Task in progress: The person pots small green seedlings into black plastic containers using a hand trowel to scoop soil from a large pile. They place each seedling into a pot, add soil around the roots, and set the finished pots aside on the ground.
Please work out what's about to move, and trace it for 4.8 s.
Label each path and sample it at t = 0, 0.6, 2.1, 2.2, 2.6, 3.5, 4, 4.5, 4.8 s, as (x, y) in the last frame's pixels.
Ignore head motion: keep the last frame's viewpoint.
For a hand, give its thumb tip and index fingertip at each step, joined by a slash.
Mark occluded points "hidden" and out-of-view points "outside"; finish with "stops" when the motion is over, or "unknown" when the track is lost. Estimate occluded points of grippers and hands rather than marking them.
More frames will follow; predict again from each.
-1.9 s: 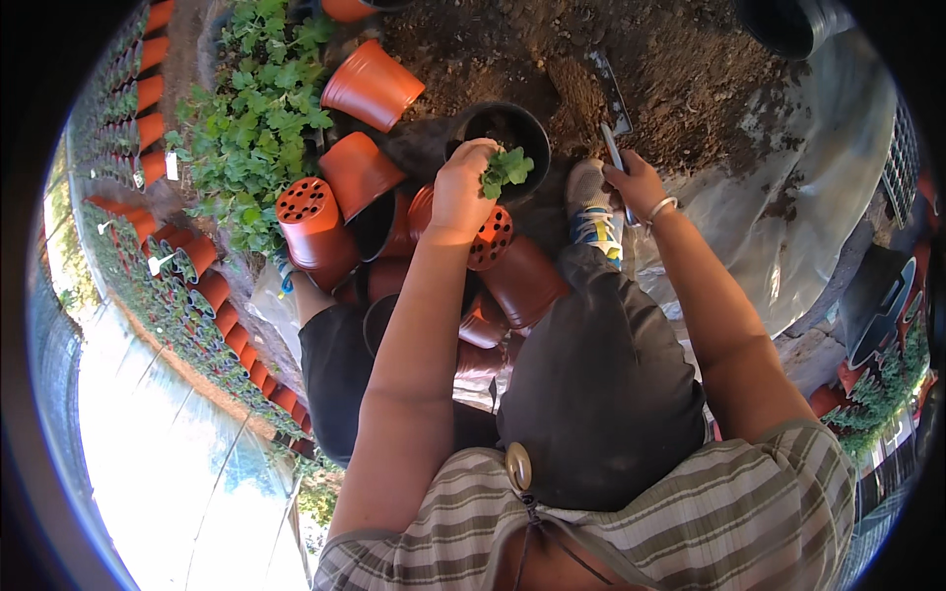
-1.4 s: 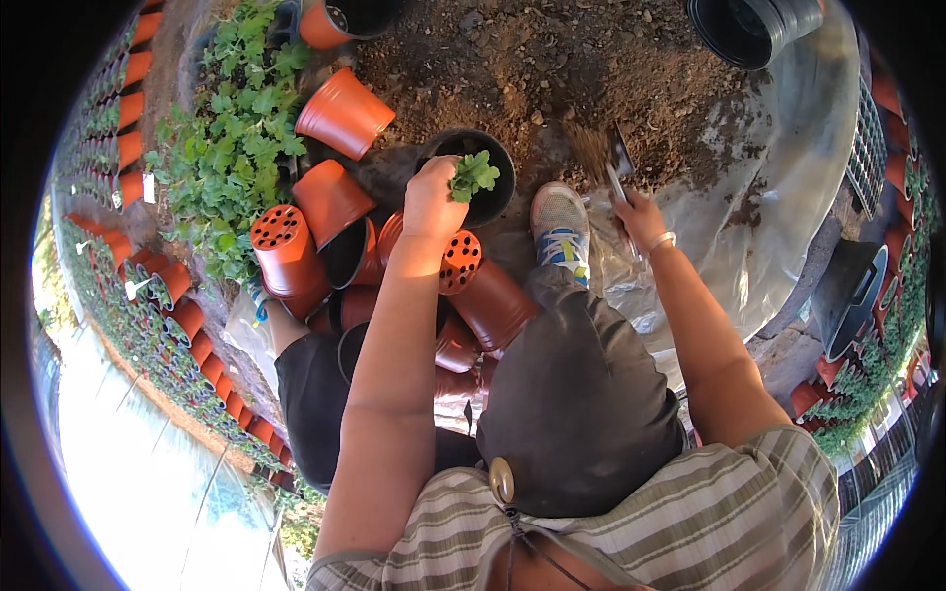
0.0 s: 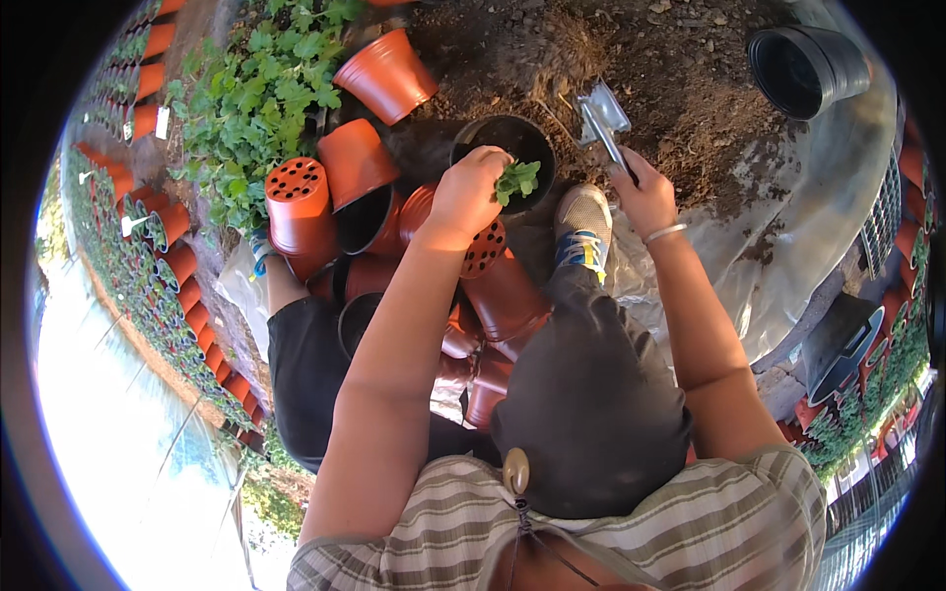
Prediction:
metal hand trowel: (600, 124) (623, 156) (621, 196) (627, 184) (591, 99) (609, 133) stops
green seedling: (516, 180) (513, 175) (521, 149) (522, 154) (530, 173) (528, 174) (522, 178) (522, 130) (505, 135)
left hand: (503, 183)/(507, 166) (498, 176)/(508, 159) (503, 159)/(509, 144) (503, 162)/(511, 146) (506, 180)/(521, 156) (503, 179)/(515, 156) (500, 179)/(511, 159) (510, 147)/(505, 133) (495, 147)/(488, 134)
right hand: (611, 172)/(616, 152) (634, 198)/(628, 197) (680, 248)/(659, 229) (677, 241)/(660, 221) (616, 147)/(612, 132) (556, 158)/(556, 127) (498, 136)/(493, 127) (515, 212)/(507, 194) (603, 174)/(614, 166)

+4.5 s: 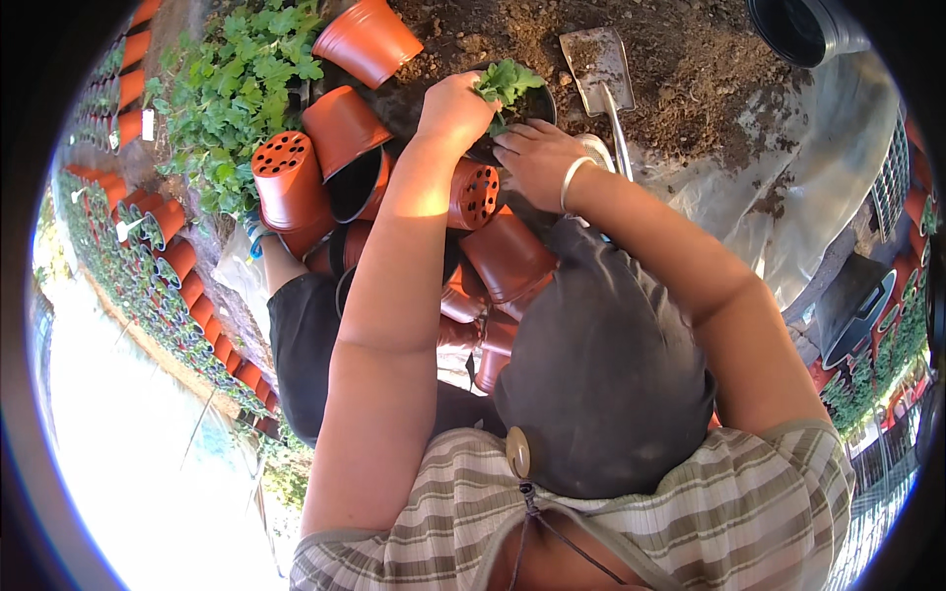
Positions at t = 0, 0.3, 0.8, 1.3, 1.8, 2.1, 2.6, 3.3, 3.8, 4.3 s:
metal hand trowel: (603, 86) (592, 82) (616, 108) (635, 99) (611, 146) (614, 148) (577, 198) (601, 77) (595, 71) (591, 80)
green seedling: (506, 84) (488, 92) (494, 101) (497, 108) (481, 86) (478, 84) (477, 86) (515, 128) (514, 124) (492, 120)
left hand: (494, 103)/(487, 89) (479, 105)/(470, 93) (487, 112)/(479, 93) (482, 115)/(475, 92) (481, 98)/(483, 87) (482, 97)/(488, 87) (484, 97)/(488, 89) (501, 138)/(500, 111) (501, 131)/(497, 106) (429, 125)/(425, 99)
right hand: (506, 168)/(496, 151) (596, 123)/(606, 114) (627, 167)/(635, 160) (642, 155)/(643, 148) (657, 211)/(651, 190) (668, 220)/(663, 200) (659, 232)/(645, 231) (639, 138)/(643, 114) (569, 114)/(575, 87) (581, 138)/(580, 118)

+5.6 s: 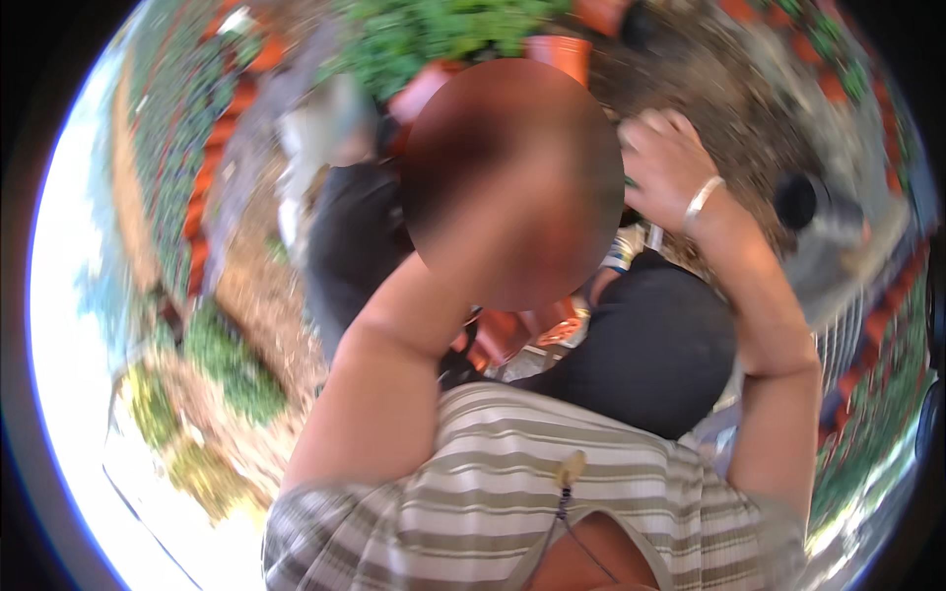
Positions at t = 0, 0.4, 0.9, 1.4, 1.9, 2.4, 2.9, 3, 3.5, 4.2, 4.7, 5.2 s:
metal hand trowel: hidden (646, 178) (646, 178) (646, 178) (646, 178) (646, 178) (646, 178) (646, 178) (646, 178) (652, 182) (655, 272) (682, 222)
green seedling: hidden (278, 302) (307, 371) (308, 360) (303, 361) (304, 367) (288, 380) (288, 380) hidden hidden hidden hidden
orange plastic pot with black interior: hidden (280, 291) (311, 369) (310, 360) (306, 362) (307, 367) (292, 380) (292, 380) hidden hidden hidden hidden
orange plastic pot with black interior: (536, 192) (536, 192) (536, 192) (536, 192) (536, 192) (536, 192) (536, 192) (536, 192) (536, 192) (539, 187) (544, 187) (564, 177)
left hand: (582, 156)/(578, 144) (295, 264)/(311, 246) (330, 363)/(333, 357) (336, 354)/(339, 351) (337, 357)/(336, 367) (333, 356)/(335, 361) (330, 340)/(331, 335) (314, 330)/(309, 326) (483, 205)/(491, 185) (502, 171)/(502, 182) (513, 188)/(520, 174) (537, 181)/(546, 155)
right hand: (624, 183)/(627, 165) (728, 193)/(714, 172) (754, 186)/(728, 177) (780, 203)/(750, 209) (770, 202)/(746, 208) (785, 207)/(756, 211) (780, 227)/(768, 204) (764, 247)/(756, 216) (680, 281)/(670, 261) (623, 228)/(634, 229) (626, 316)/(632, 310) (651, 250)/(659, 244)

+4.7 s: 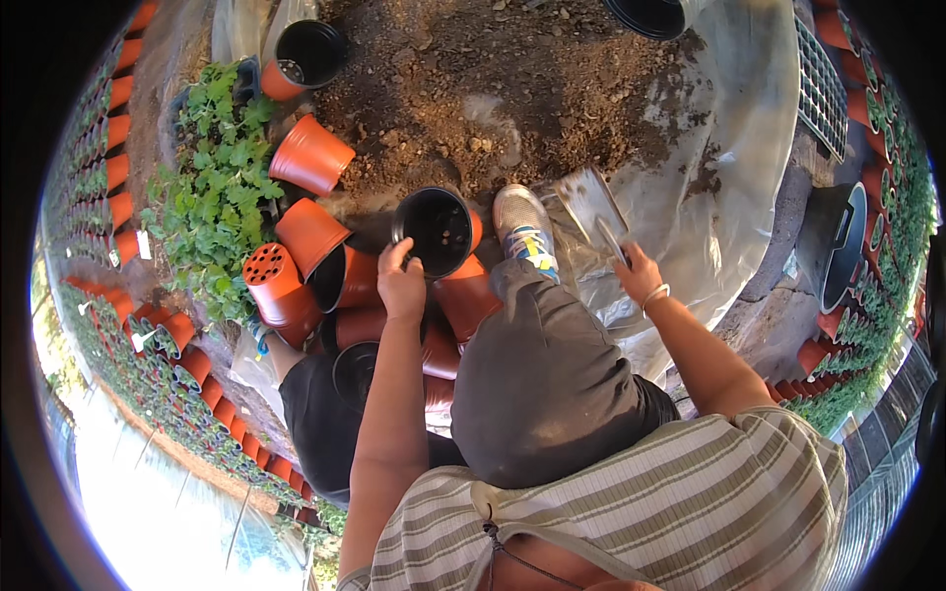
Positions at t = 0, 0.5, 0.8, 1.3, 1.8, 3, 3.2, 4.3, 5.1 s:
metal hand trowel: (597, 217) (582, 140) (546, 158) (555, 165) (566, 156) (506, 141) (506, 141) (506, 141) (554, 159)
orange plastic pot with black interior: (438, 232) (440, 214) (439, 195) (438, 211) stops
green seedling: hidden hidden hidden hidden hidden (389, 195) (416, 194) (412, 238) (407, 248)
left hand: (415, 260)/(411, 242) (422, 241)/(408, 213) (424, 223)/(400, 196) (430, 247)/(401, 223) (301, 188)/(291, 181) (353, 212)/(345, 192) (376, 200)/(378, 172) (423, 217)/(405, 182) (422, 237)/(416, 220)
right hand: (615, 262)/(619, 247) (587, 181)/(591, 165) (572, 207)/(573, 177) (586, 217)/(583, 201) (582, 193)/(584, 192) (461, 193)/(433, 136) (458, 212)/(431, 161) (446, 221)/(426, 192) (568, 208)/(580, 185)

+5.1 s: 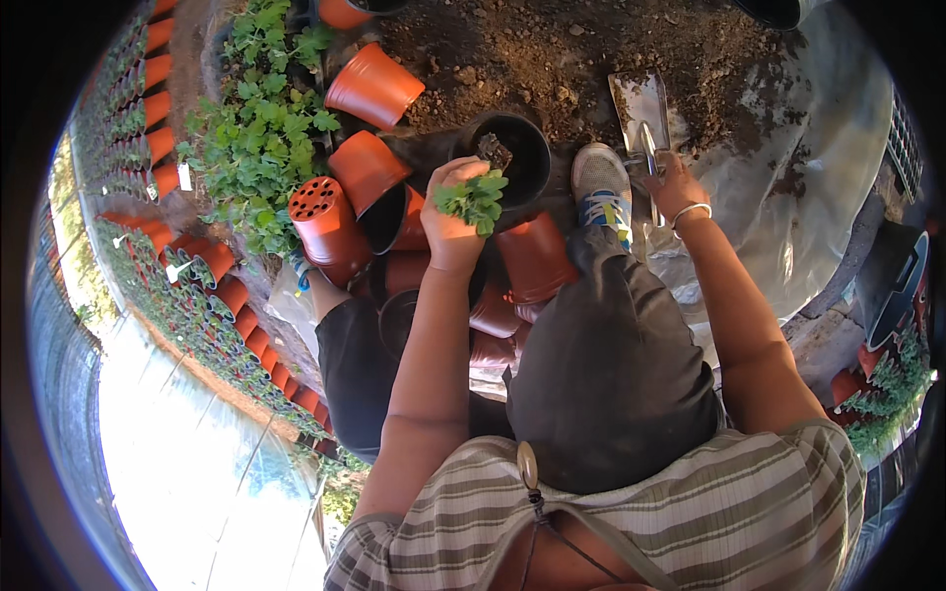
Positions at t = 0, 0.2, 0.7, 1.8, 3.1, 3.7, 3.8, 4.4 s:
metal hand trowel: (643, 123) (644, 122) (651, 126) (649, 134) (554, 215) (581, 120) (579, 120) (570, 59)
green seedling: (473, 197) (504, 181) (504, 167) (516, 168) (511, 135) (517, 162) (520, 162) (524, 169)
left hand: (491, 186)/(487, 167) (507, 177)/(503, 157) (489, 151)/(496, 143) (514, 167)/(512, 150) (505, 148)/(505, 137) (515, 163)/(513, 151) (515, 163)/(513, 151) (519, 170)/(517, 154)
right hand: (647, 176)/(663, 154) (644, 177)/(662, 160) (662, 171)/(658, 174) (670, 186)/(666, 178) (646, 216)/(659, 213) (626, 160)/(619, 138) (624, 159)/(618, 138) (590, 93)/(593, 76)

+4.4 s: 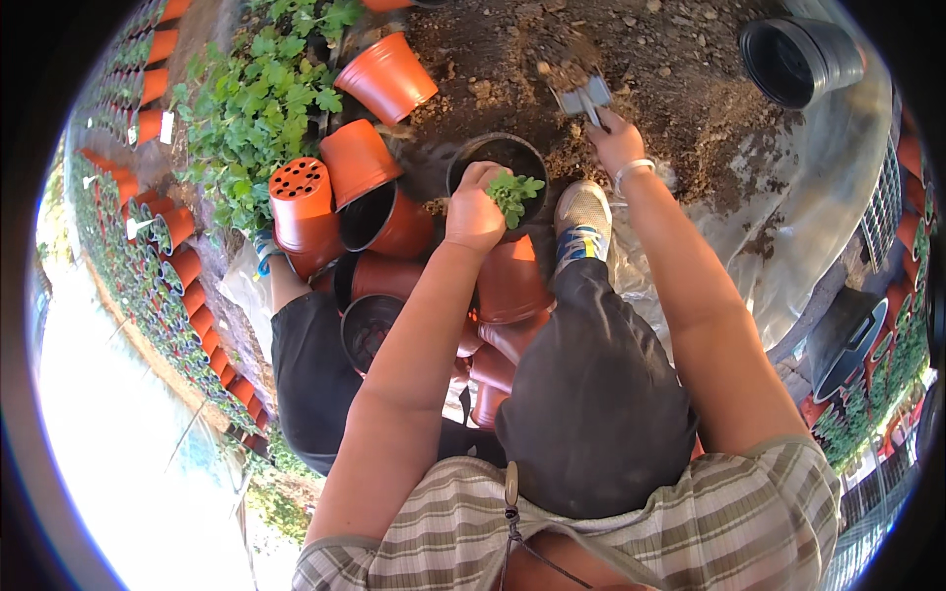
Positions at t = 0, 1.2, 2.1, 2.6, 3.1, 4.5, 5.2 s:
metal hand trowel: (582, 96) (574, 140) (588, 220) (572, 228) (625, 102) (627, 114) (627, 114)
green seedling: (513, 194) (517, 212) (498, 161) (501, 159) (511, 186) (507, 185) (503, 193)
left hand: (507, 193)/(510, 177) (494, 209)/(514, 183) (492, 175)/(490, 163) (499, 174)/(494, 159) (495, 187)/(505, 172) (513, 186)/(512, 168) (475, 193)/(472, 181)
right hand: (589, 132)/(594, 116) (591, 165)/(587, 170) (633, 249)/(636, 260) (622, 248)/(628, 261) (601, 155)/(604, 135) (546, 199)/(550, 176) (579, 211)/(582, 198)

